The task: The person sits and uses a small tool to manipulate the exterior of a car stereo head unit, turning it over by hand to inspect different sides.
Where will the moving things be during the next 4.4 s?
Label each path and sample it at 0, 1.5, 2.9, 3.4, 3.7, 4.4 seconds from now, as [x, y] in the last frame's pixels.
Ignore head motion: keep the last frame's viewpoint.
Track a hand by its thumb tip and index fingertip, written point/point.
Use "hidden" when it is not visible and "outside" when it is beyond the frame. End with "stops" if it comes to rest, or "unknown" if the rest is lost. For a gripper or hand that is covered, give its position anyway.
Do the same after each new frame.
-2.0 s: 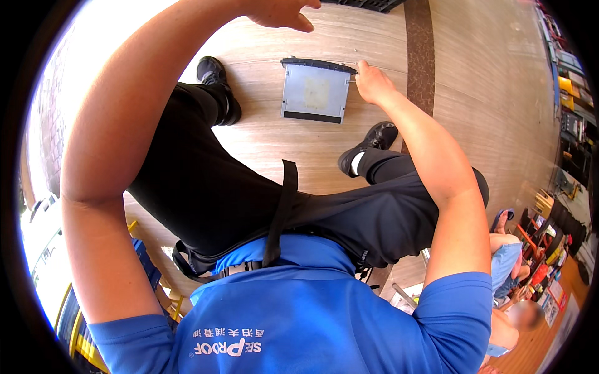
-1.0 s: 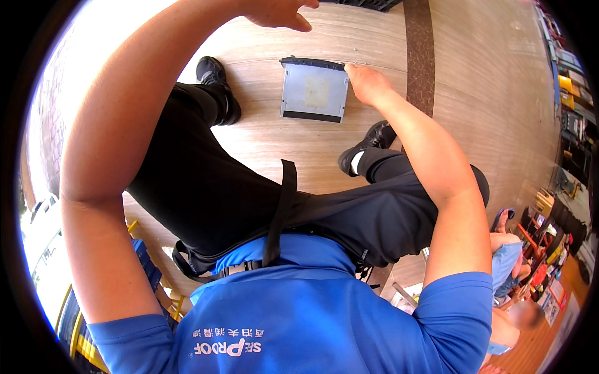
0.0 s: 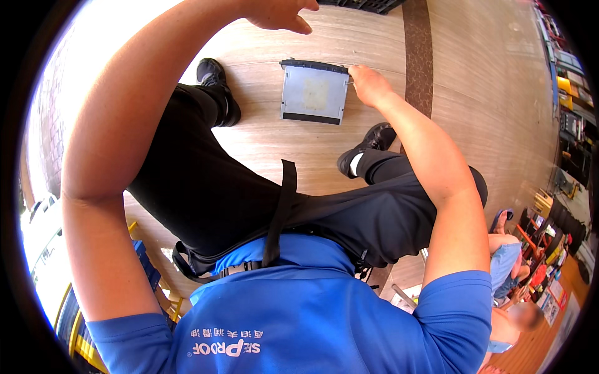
left hand: [307, 29]/[308, 5] [313, 43]/[305, 30] [314, 41]/[309, 26] [316, 42]/[311, 26] [316, 41]/[308, 25] [313, 41]/[306, 25]

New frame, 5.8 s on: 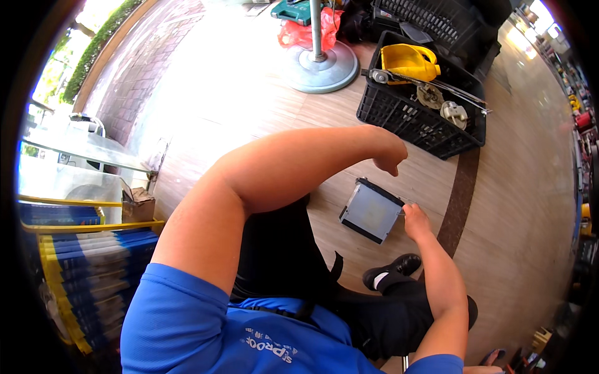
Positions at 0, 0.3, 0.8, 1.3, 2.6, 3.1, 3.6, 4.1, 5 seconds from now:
small screwdriver: [403, 214] [404, 214] [405, 218] [403, 217] [397, 214] [380, 205] [380, 206] [425, 203] [418, 200]
right hand: [408, 215]/[407, 211] [409, 215]/[410, 213] [413, 223]/[411, 220] [414, 225]/[407, 218] [397, 220]/[397, 213] [380, 212]/[383, 208] [386, 210]/[385, 210] [423, 207]/[423, 204] [412, 204]/[415, 203]

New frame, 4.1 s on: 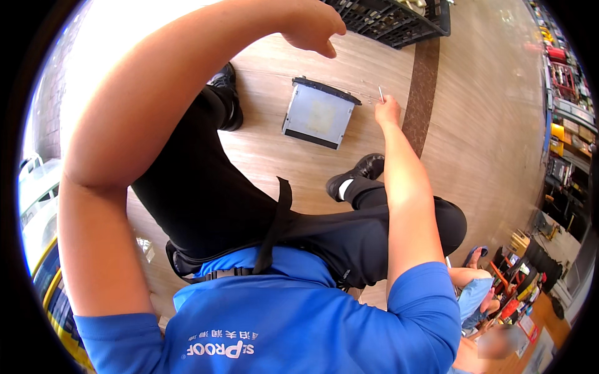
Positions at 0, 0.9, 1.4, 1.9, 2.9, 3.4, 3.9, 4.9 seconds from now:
small screwdriver: [382, 96] [373, 94] [351, 71] [315, 95] [310, 91] [312, 91] [308, 91] [303, 91]
left hand: [329, 54]/[331, 34] [324, 51]/[324, 33] [341, 43]/[329, 32] [329, 32]/[319, 20] unknown
right hand: [380, 101]/[379, 97] [366, 98]/[369, 97] [356, 73]/[357, 65] [315, 97]/[318, 92] [311, 91]/[315, 89] [312, 88]/[316, 88] [308, 89]/[315, 90] [304, 91]/[311, 90]

